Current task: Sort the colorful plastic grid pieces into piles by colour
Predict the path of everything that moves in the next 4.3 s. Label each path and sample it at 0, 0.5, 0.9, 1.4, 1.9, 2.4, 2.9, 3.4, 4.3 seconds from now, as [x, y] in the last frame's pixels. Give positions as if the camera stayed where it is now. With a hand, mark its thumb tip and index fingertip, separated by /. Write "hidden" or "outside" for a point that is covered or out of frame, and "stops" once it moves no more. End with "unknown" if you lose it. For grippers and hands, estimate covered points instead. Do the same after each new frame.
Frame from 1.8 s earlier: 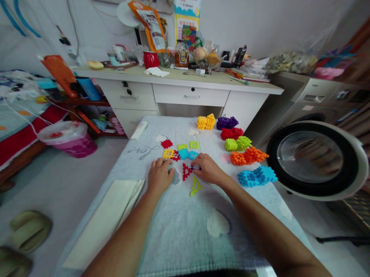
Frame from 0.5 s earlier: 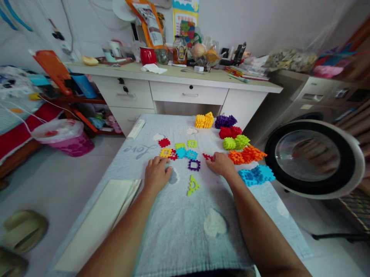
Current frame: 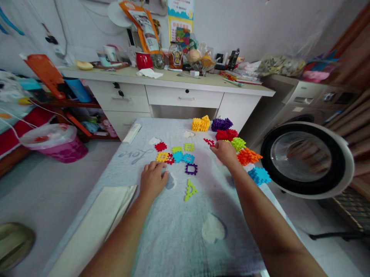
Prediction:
purple square frame piece: [191, 169] [191, 169] [191, 169] [191, 168] [199, 166] [203, 161] [227, 120] hidden hidden
right hand: [212, 147]/[215, 149] [224, 133]/[228, 133] [217, 133]/[220, 134] [193, 176]/[191, 169] [200, 164]/[199, 157] [204, 166]/[201, 158] [227, 124]/[225, 117] [223, 121]/[220, 117] [190, 163]/[188, 157]

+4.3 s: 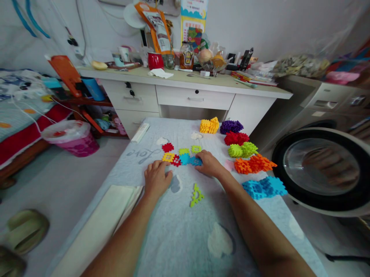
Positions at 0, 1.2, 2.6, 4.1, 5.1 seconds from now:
blue square grid piece: [196, 161] [227, 170] hidden hidden hidden
green triangular plastic piece: [197, 195] [197, 195] [197, 195] [235, 149] hidden
green square grid piece: [197, 148] [197, 148] [197, 148] [197, 148] [210, 149]
right hand: [197, 167]/[195, 160] [231, 176]/[222, 165] [202, 189]/[192, 189] [237, 148]/[235, 147] [212, 156]/[208, 146]

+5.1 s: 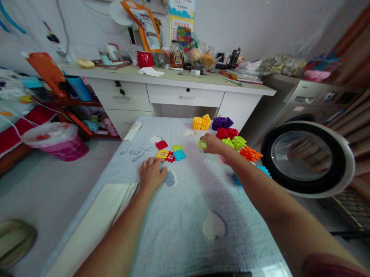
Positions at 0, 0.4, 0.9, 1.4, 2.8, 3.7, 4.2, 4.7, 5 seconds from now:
green square grid piece: [202, 145] [229, 138] [228, 139] hidden hidden hidden hidden hidden hidden
right hand: [204, 150]/[200, 141] [232, 144]/[224, 135] [232, 144]/[224, 137] [201, 151]/[196, 144] [229, 135]/[225, 135] unknown

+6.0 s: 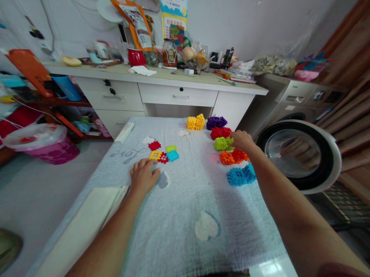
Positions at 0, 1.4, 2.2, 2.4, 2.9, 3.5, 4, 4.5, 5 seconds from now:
blue solid square piece: [173, 155] [184, 154] [240, 170] [240, 173] hidden hidden hidden hidden hidden
red square grid piece: [164, 158] [164, 158] [164, 158] [164, 158] [164, 158] [165, 160] [178, 163] [192, 143] [222, 126]
right hand: [231, 144]/[230, 138] [183, 157]/[184, 150] [244, 176]/[232, 165] [244, 179]/[234, 168] [184, 172]/[182, 163] [169, 160]/[167, 161] [178, 164]/[180, 155] [195, 148]/[191, 141] [225, 131]/[220, 126]

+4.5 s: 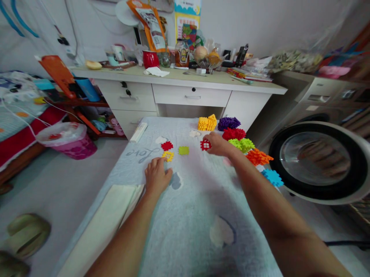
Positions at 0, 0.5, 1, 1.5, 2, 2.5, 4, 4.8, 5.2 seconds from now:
red square grid piece: [205, 145] [235, 128] hidden hidden hidden hidden hidden hidden hidden
red solid square piece: [167, 146] [167, 146] [167, 146] [167, 146] [176, 138] [197, 145] hidden hidden hidden
green solid square piece: [184, 151] [184, 151] [184, 151] [184, 151] [184, 151] [184, 151] [184, 151] [192, 158] [212, 145]
right hand: [209, 150]/[204, 142] [238, 132]/[233, 127] [232, 125]/[227, 120] [177, 146]/[170, 142] [180, 138]/[178, 140] [201, 150]/[198, 144] [185, 156]/[184, 147] [190, 161]/[191, 155] [214, 151]/[209, 141]

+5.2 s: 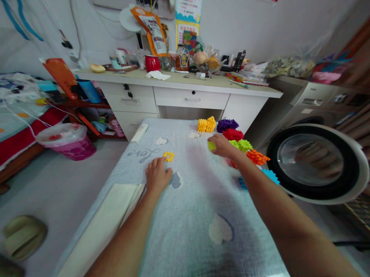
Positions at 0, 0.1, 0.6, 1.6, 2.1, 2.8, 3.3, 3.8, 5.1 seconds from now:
green solid square piece: [212, 145] [224, 141] [233, 140] hidden hidden hidden hidden hidden hidden
yellow square grid piece: [169, 156] [169, 156] [169, 156] [169, 156] [169, 157] [206, 135] [203, 121] [201, 123] hidden
left hand: [168, 168]/[166, 159] [168, 168]/[166, 159] [168, 168]/[166, 159] [166, 168]/[161, 156] [162, 167]/[157, 153] [166, 167]/[160, 155] [166, 167]/[161, 155] [166, 167]/[161, 155] [171, 169]/[173, 164]
right hand: [213, 151]/[208, 142] [224, 146]/[218, 138] [235, 145]/[229, 138] [193, 155]/[190, 149] [169, 162]/[168, 154] [207, 138]/[204, 131] [205, 122]/[202, 119] [201, 126]/[199, 122] [196, 173]/[192, 166]

